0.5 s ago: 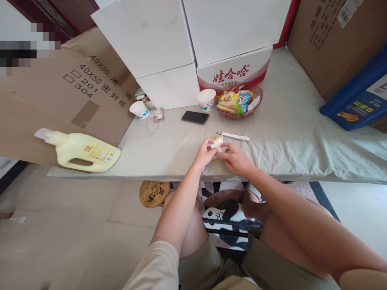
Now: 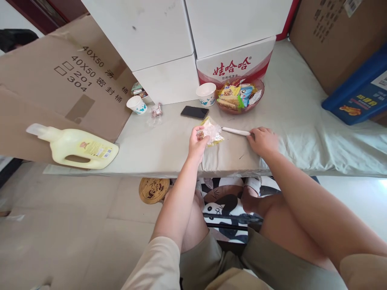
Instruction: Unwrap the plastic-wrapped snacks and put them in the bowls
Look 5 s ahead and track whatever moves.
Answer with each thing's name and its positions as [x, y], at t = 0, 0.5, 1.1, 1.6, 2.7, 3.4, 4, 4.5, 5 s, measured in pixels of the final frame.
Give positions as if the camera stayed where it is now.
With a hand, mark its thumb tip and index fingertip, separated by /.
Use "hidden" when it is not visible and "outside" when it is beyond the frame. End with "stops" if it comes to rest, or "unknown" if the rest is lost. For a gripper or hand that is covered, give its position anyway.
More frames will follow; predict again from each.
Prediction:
yellow snack packet: [211, 132] [211, 133] [211, 130] hidden [214, 147] [242, 125] [252, 78] stops
clear plastic wrap: [211, 131] [212, 132] [212, 130] hidden [203, 141] [214, 141] [220, 144] stops
white utility knife: [237, 131] [226, 138] [220, 133] [240, 131] stops
right hand: [249, 135]/[248, 134] [228, 145]/[229, 139] [227, 140]/[222, 136] [244, 137]/[241, 128] [221, 153]/[221, 144] [244, 125]/[245, 125] [254, 80]/[254, 72] [256, 84]/[253, 79] [221, 138]/[224, 121]

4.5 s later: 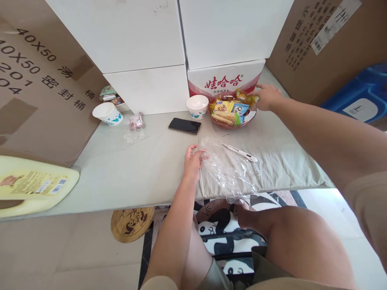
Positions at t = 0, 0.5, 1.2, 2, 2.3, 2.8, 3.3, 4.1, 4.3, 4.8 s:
clear plastic wrap: [225, 169] [227, 171] [234, 171] [224, 158] [226, 163] [218, 172] [229, 175] [228, 177] [229, 195] [229, 172]
left hand: [203, 151]/[198, 147] [204, 168]/[208, 148] [215, 152]/[217, 151] [193, 152]/[181, 142] [189, 153]/[183, 146] [186, 168]/[188, 163] [185, 157]/[182, 163] [202, 173]/[195, 157] [219, 181]/[213, 160] [202, 151]/[217, 155]
right hand: [251, 102]/[247, 97] [227, 161]/[227, 140] [246, 150]/[250, 154] [256, 144]/[256, 144] [259, 145]/[263, 134] [251, 160]/[249, 158] [263, 151]/[267, 151] [255, 162]/[249, 150] [240, 190]/[225, 168] [227, 171]/[233, 174]

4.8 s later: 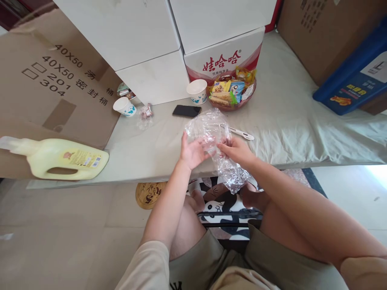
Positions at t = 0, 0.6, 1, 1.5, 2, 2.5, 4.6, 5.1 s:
clear plastic wrap: [216, 147] [213, 147] [213, 151] [213, 155] [215, 146] [216, 146] hidden [198, 86]
left hand: [192, 129]/[208, 134] [205, 140]/[193, 128] [207, 154]/[207, 139] [201, 143]/[196, 148] [209, 146]/[207, 140] [202, 145]/[197, 139] unknown
right hand: [213, 146]/[220, 149] [225, 135]/[234, 121] [223, 150]/[217, 141] [227, 139]/[229, 138] [220, 143]/[220, 139] [227, 142]/[232, 131] [202, 136]/[200, 135] [200, 138]/[198, 137]

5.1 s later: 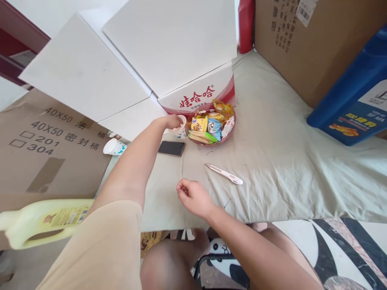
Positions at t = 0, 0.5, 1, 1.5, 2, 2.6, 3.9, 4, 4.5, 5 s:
red snack packet: [136, 151] [136, 151] [134, 151] [164, 184] [184, 199] [186, 204] [187, 190] [181, 187] [167, 180] [175, 181]
clear plastic wrap: [135, 156] [135, 156] [134, 153] [161, 183] [179, 192] [188, 202] [189, 187] [183, 184] [170, 177] [178, 179]
white utility knife: [225, 174] [225, 174] [225, 174] [225, 174] [225, 174] [225, 174] [225, 174] [225, 174] [219, 174] [196, 187]
left hand: [179, 129]/[183, 127] [137, 147]/[141, 142] [142, 164]/[139, 156] [159, 202]/[168, 198] [160, 188]/[157, 182] [185, 200]/[188, 200] [179, 196]/[179, 177] [174, 194]/[176, 177] [167, 185]/[158, 173] [179, 189]/[170, 172]
right hand: [179, 194]/[177, 194] [166, 216]/[161, 217] [162, 216]/[159, 219] [174, 221]/[165, 210] [192, 206]/[188, 201] [183, 207]/[184, 205] [187, 194]/[196, 190] [184, 196]/[193, 193] [220, 179]/[221, 169] [194, 195]/[192, 188]

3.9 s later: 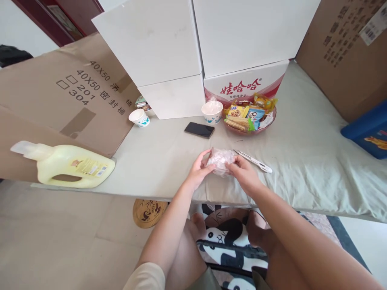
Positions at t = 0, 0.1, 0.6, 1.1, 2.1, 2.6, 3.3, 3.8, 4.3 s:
red snack packet: [221, 160] [216, 157] [196, 151] [206, 152] [217, 165] [217, 168] [217, 168] [229, 163] [265, 94]
clear plastic wrap: [221, 160] [216, 156] [196, 151] [207, 152] [214, 163] [207, 163] [201, 169] [204, 171] [201, 166]
white utility knife: [254, 161] [254, 161] [248, 156] [230, 160] [252, 155] stops
left hand: [216, 163]/[211, 150] [212, 160]/[208, 149] [199, 154]/[188, 144] [212, 159]/[202, 144] [209, 158]/[207, 159] [187, 154]/[189, 149] [190, 161]/[190, 161] [187, 161]/[185, 162] [189, 158]/[188, 157]
right hand: [225, 161]/[230, 163] [221, 163]/[226, 165] [251, 159]/[250, 152] [229, 165]/[225, 161] [230, 173]/[225, 154] [259, 159]/[251, 154] [223, 183]/[217, 184] [225, 172]/[223, 153] [264, 102]/[272, 87]

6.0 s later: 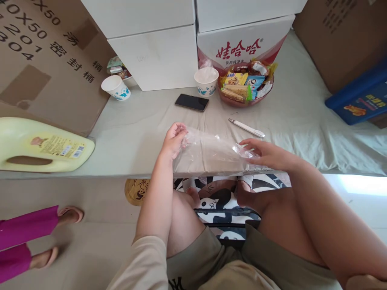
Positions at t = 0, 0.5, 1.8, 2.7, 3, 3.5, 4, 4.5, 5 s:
clear plastic wrap: [212, 151] [212, 160] [221, 152] [220, 140] [227, 145] [231, 129] [225, 133] [224, 142] [223, 136]
left hand: [190, 132]/[185, 128] [199, 134]/[193, 130] [215, 136]/[209, 139] [215, 140]/[210, 136] [216, 138]/[206, 141] [207, 132]/[197, 131] [228, 137]/[225, 136] [228, 145]/[221, 139] [228, 138]/[217, 137]
right hand: [244, 157]/[239, 145] [231, 172]/[223, 174] [235, 139]/[235, 135] [233, 133]/[232, 133] [241, 134]/[240, 139] [245, 131]/[249, 133] [231, 139]/[231, 139] [226, 141]/[225, 137] [228, 136]/[231, 137]

